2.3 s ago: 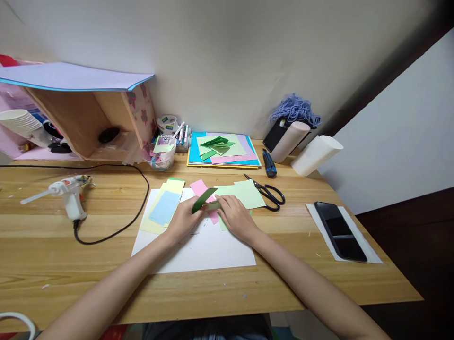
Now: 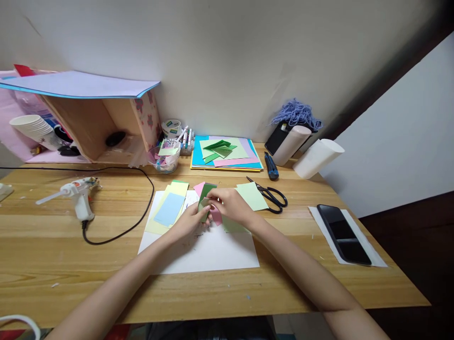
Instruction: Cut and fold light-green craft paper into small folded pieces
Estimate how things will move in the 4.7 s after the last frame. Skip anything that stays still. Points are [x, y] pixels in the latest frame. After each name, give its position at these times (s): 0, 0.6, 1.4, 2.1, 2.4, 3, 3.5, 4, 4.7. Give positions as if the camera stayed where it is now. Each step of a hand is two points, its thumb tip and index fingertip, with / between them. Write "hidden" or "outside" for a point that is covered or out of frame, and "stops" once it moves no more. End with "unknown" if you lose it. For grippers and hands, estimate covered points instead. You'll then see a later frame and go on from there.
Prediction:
dark green paper strip: [206, 194] [203, 192] [234, 197] [224, 198] [222, 194] [219, 193] [214, 195] [217, 198] [201, 196]
small light-green paper piece: [207, 201] [202, 202] [234, 209] [222, 210] [220, 206] [218, 207] hidden hidden [216, 205]
pink paper strip: [214, 212] [214, 212] [210, 202] [219, 187] [215, 182] [215, 182] [214, 187] [218, 192] [192, 188]
left hand: [212, 206]/[212, 213] [210, 203]/[208, 213] [203, 194]/[195, 177] [224, 186]/[229, 180] [224, 180]/[231, 179] [224, 176]/[232, 185] [228, 185]/[229, 198] [233, 194]/[232, 203] [211, 199]/[215, 193]
right hand: [211, 200]/[208, 204] [208, 196]/[215, 182] [233, 199]/[230, 199] [223, 204]/[216, 197] [220, 199]/[215, 197] [220, 198]/[217, 197] [218, 204]/[219, 202] [217, 212]/[218, 208] [217, 211]/[216, 216]

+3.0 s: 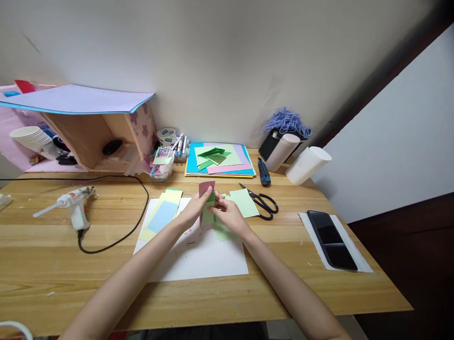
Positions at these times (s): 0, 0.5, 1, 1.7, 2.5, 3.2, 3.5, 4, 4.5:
dark green paper strip: [209, 203] [205, 204] [207, 208] [192, 206] [188, 208] [192, 206] [192, 203] [200, 196] [200, 195]
small light-green paper piece: [208, 216] hidden hidden [206, 214] [200, 220] [198, 220] [200, 219] [203, 210] [204, 209]
pink paper strip: [206, 192] [205, 197] [208, 201] [183, 197] [179, 198] [184, 195] [187, 191] [195, 184] [196, 185]
left hand: [213, 187]/[221, 195] [216, 196]/[218, 207] [221, 205]/[221, 213] [201, 209]/[206, 202] [192, 203]/[202, 202] [184, 199]/[201, 202] [200, 197]/[204, 200] [198, 190]/[210, 193] [200, 197]/[211, 193]
right hand: [210, 208]/[208, 206] [209, 213]/[210, 210] [208, 220]/[209, 216] [207, 220]/[207, 225] [207, 223]/[206, 224] [200, 224]/[208, 221] [202, 219]/[210, 219] [203, 225]/[208, 223] [203, 224]/[203, 221]

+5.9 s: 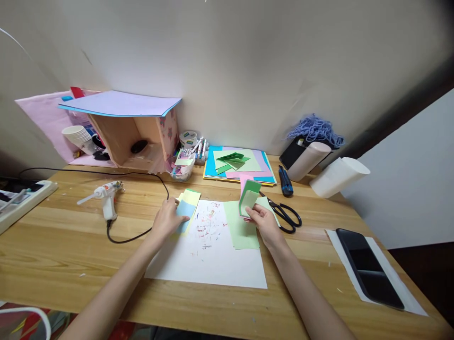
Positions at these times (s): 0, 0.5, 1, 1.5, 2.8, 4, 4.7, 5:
dark green paper strip: [250, 190] [269, 189] [288, 186] [283, 185] [255, 194] [259, 192] [258, 192] [255, 192]
small light-green paper piece: [248, 203] [266, 202] [283, 197] [279, 198] [257, 208] [261, 206] [259, 206] [257, 207]
pink paper strip: [246, 179] [263, 181] [286, 175] [280, 176] [248, 188] [252, 185] [252, 185] [249, 186]
yellow and green paper stack: [187, 200] [190, 201] [201, 189] [203, 196] [203, 196] [203, 196] [200, 197] [197, 205]
light blue paper piece: [184, 213] [186, 215] [195, 202] [193, 206] [197, 206] [224, 230] stops
light blue paper piece: hidden hidden hidden hidden hidden [197, 209] [246, 235] [246, 235]
large light-green paper sheets: [241, 228] [241, 228] [241, 228] [248, 224] [238, 208] stops
left hand: [187, 217]/[180, 205] [189, 215]/[177, 203] [202, 200]/[191, 191] [241, 218]/[235, 200] [204, 201]/[191, 192] [198, 208]/[198, 197] [206, 206]/[195, 196] [199, 206]/[192, 193]
right hand: [246, 208]/[243, 207] [262, 209]/[259, 205] [278, 203]/[276, 202] [276, 204]/[273, 203] [255, 215]/[252, 214] [258, 212]/[253, 210] [257, 211]/[252, 208] [254, 214]/[252, 214]

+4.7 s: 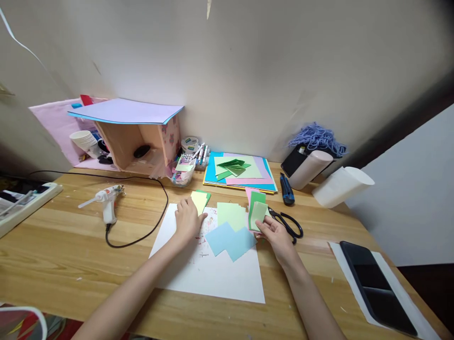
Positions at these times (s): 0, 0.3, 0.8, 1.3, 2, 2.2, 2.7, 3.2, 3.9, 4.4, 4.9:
dark green paper strip: [258, 200] [254, 200] [253, 202] [250, 202] [247, 204] [248, 204] [248, 203] [236, 210] [225, 212] [227, 207] [200, 207]
small light-green paper piece: [258, 214] [256, 216] [253, 217] [250, 218] [248, 219] [248, 220] [248, 220] [235, 225] [228, 225] [228, 219] [201, 213]
pink paper strip: [251, 193] [248, 194] [245, 196] [242, 197] [241, 194] [241, 193] [241, 194] [237, 192] [223, 200] [226, 194] [201, 202]
yellow and green paper stack: [199, 204] [195, 212] [197, 209] [197, 209] [190, 192] [194, 194] [198, 203] [219, 218] [221, 214] [221, 204] [191, 206]
left hand: [204, 213]/[194, 202] [198, 213]/[192, 199] [202, 206]/[192, 189] [198, 208]/[194, 204] [198, 190]/[205, 184] [205, 199]/[207, 189] [208, 209]/[212, 202] [211, 200]/[236, 216] [232, 211]/[245, 213] [233, 212]/[236, 204] [205, 213]/[206, 211]
right hand: [255, 221]/[251, 217] [252, 223]/[250, 223] [251, 222]/[247, 221] [249, 223]/[244, 220] [247, 225]/[241, 220] [247, 225]/[241, 220] [247, 224]/[241, 219] [235, 231]/[232, 232] [230, 229]/[236, 225] [229, 221]/[230, 225] [206, 214]/[203, 220]

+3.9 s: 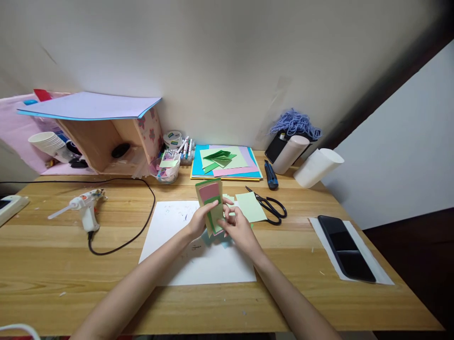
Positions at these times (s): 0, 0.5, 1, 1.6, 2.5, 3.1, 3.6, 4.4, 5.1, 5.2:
dark green paper strip: [213, 204] [214, 198] [189, 203] [189, 203] [191, 206] [192, 197] [227, 185] [265, 186] [252, 191] [255, 191]
small light-green paper piece: [216, 216] [216, 210] [190, 208] [189, 207] [191, 209] [192, 211] [225, 199] [260, 198] [250, 205] [253, 205]
pink paper strip: [210, 193] [212, 186] [188, 197] [190, 196] [192, 200] [195, 183] [232, 171] [273, 175] [258, 178] [260, 178]
yellow and green paper stack: [206, 206] [205, 196] [180, 201] [180, 202] [183, 205] [186, 192] [219, 184] [258, 183] [244, 189] [247, 188]
light blue paper piece: [211, 237] [211, 237] [211, 237] [211, 237] [211, 237] [211, 237] [211, 237] [209, 215] [193, 213] [186, 211]
light blue paper piece: [227, 241] [227, 241] [227, 241] [227, 241] [227, 241] [227, 241] [227, 241] [236, 229] hidden hidden
left hand: [219, 202]/[232, 202] [220, 203]/[223, 194] [193, 208]/[195, 205] [194, 208]/[197, 204] [194, 209]/[199, 205] [191, 206]/[195, 210] [211, 208]/[209, 209] [217, 209]/[211, 210] [199, 207]/[191, 205] [191, 203]/[186, 206]
right hand: [219, 220]/[225, 215] [217, 212]/[219, 215] [195, 209]/[193, 214] [189, 216]/[192, 198] [194, 207]/[188, 204] [195, 203]/[198, 206] [228, 196]/[230, 197] [264, 198]/[266, 199] [253, 202]/[255, 205] [255, 201]/[257, 204]

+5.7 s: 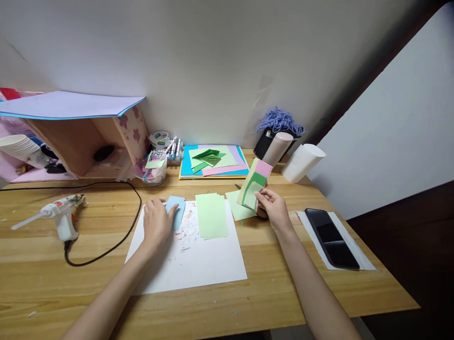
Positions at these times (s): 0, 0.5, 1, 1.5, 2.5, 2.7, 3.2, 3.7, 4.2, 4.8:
dark green paper strip: [257, 181] [224, 212] [223, 208] [223, 204] [220, 204] [220, 203] [222, 216] [220, 206] [220, 201] [217, 201]
small light-green paper piece: [253, 195] [227, 227] [225, 224] [222, 216] [220, 216] [219, 217] [219, 215] [219, 214] [220, 213] [220, 218]
pink paper strip: [262, 169] [222, 199] [224, 198] [226, 191] [222, 191] [222, 191] [221, 196] [221, 200] [222, 189] [216, 189]
yellow and green paper stack: [248, 179] [216, 217] [215, 215] [213, 203] [211, 204] [210, 204] [210, 205] [209, 205] [211, 197] [208, 203]
large light-green paper sheets: [212, 215] [207, 209] [210, 210] [205, 205] [202, 199] [203, 200] [216, 212] [205, 207] [207, 199] [205, 201]
left hand: [176, 203]/[166, 202] [212, 219]/[208, 208] [212, 216]/[208, 205] [206, 205]/[209, 200] [205, 202]/[210, 196] [207, 203]/[212, 199] [216, 214]/[216, 206] [214, 211]/[216, 213] [218, 207]/[222, 203] [221, 214]/[221, 209]
right hand: [255, 193]/[259, 195] [226, 223]/[232, 226] [226, 220]/[230, 223] [230, 212]/[226, 210] [226, 212]/[224, 214] [225, 212]/[225, 216] [225, 210]/[222, 207] [226, 208]/[227, 204] [226, 210]/[222, 208] [222, 213]/[221, 217]

